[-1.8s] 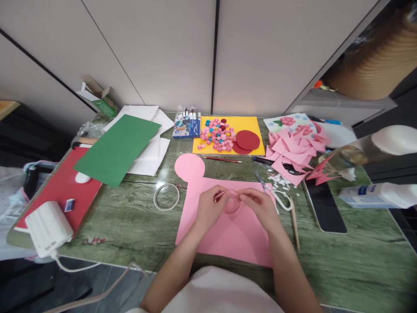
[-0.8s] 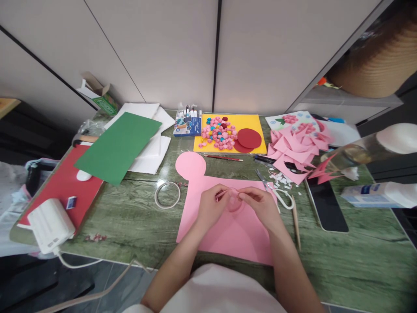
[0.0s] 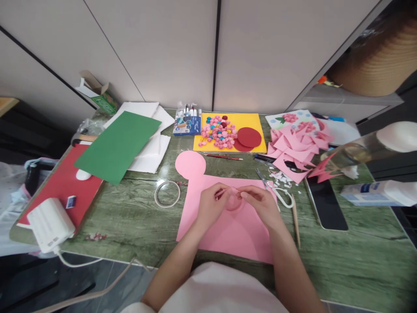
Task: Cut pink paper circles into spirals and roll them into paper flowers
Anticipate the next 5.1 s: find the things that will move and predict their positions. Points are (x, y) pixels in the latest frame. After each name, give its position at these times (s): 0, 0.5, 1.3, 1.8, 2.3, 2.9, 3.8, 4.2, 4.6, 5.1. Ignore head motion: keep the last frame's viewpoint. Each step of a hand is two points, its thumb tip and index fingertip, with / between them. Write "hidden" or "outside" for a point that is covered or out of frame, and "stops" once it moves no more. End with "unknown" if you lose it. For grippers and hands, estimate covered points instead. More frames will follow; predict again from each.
left hand: (231, 191)/(235, 193) (231, 191)/(234, 193) (231, 193)/(235, 194) (234, 193)/(237, 195) (234, 193)/(236, 195) (235, 194)/(237, 195) (235, 194)/(237, 195) (234, 195)/(237, 197) (235, 198)/(239, 197) (238, 197)/(240, 197)

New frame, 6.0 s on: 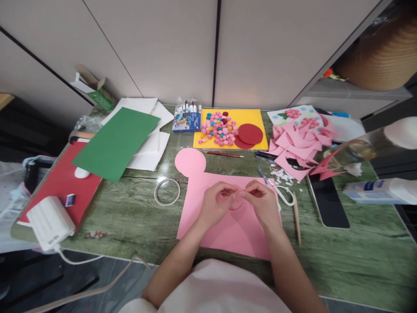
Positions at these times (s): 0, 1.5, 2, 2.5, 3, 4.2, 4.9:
left hand: (235, 196)/(238, 192) (244, 209)/(247, 204) (229, 188)/(231, 188) (231, 190)/(232, 180) (235, 195)/(233, 180) (236, 195)/(233, 185) (239, 198)/(235, 185)
right hand: (239, 192)/(246, 195) (233, 204)/(248, 201) (237, 198)/(249, 200) (237, 192)/(239, 191) (241, 191)/(233, 185) (237, 195)/(234, 194) (238, 193)/(235, 192)

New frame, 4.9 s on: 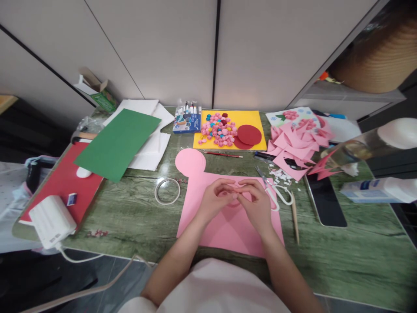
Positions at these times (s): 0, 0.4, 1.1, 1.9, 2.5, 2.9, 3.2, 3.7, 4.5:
right hand: (237, 192)/(234, 191) (237, 197)/(241, 200) (236, 194)/(234, 194) (235, 192)/(234, 192) (235, 193)/(237, 196) (235, 192)/(229, 188) (235, 192)/(230, 189) (235, 195)/(239, 199) (235, 192)/(227, 187)

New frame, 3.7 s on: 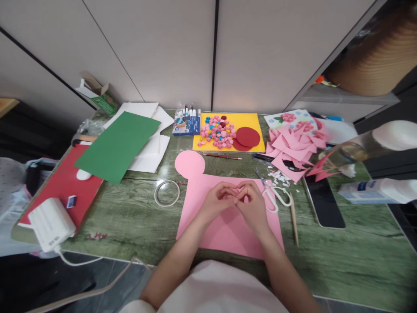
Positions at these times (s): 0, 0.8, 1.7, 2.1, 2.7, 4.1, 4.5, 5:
left hand: (240, 201)/(236, 190) (234, 193)/(228, 183) (239, 201)/(236, 189) (234, 194)/(230, 184) (235, 196)/(232, 186) (236, 196)/(233, 187) (234, 193)/(229, 185) (233, 193)/(228, 184)
right hand: (234, 197)/(238, 201) (234, 193)/(226, 189) (233, 196)/(237, 200) (233, 195)/(232, 195) (234, 194)/(232, 195) (233, 195)/(234, 197) (233, 195)/(232, 194) (234, 193)/(227, 188)

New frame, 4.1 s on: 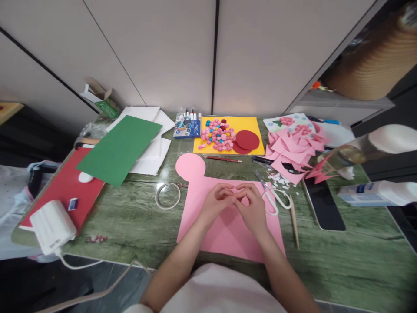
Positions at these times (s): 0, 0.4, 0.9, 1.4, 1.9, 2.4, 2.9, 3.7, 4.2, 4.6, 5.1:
right hand: (234, 197)/(235, 200) (233, 197)/(232, 197) (234, 195)/(227, 191) (235, 197)/(235, 200) (233, 198)/(228, 194) (235, 196)/(234, 197) (234, 197)/(233, 197) (235, 196)/(232, 195) (234, 198)/(233, 198) (232, 197)/(227, 193) (236, 196)/(232, 195)

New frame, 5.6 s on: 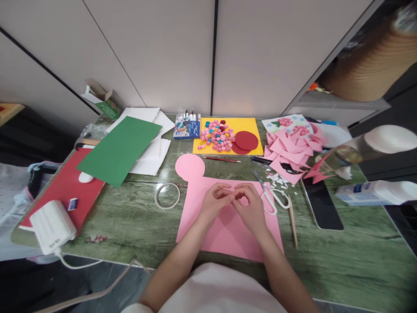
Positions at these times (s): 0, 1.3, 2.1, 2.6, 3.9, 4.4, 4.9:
right hand: (233, 197)/(233, 197) (235, 197)/(234, 198) (232, 196)/(225, 192) (233, 197)/(233, 198) (234, 197)/(237, 200) (233, 197)/(225, 191) (234, 196)/(232, 196)

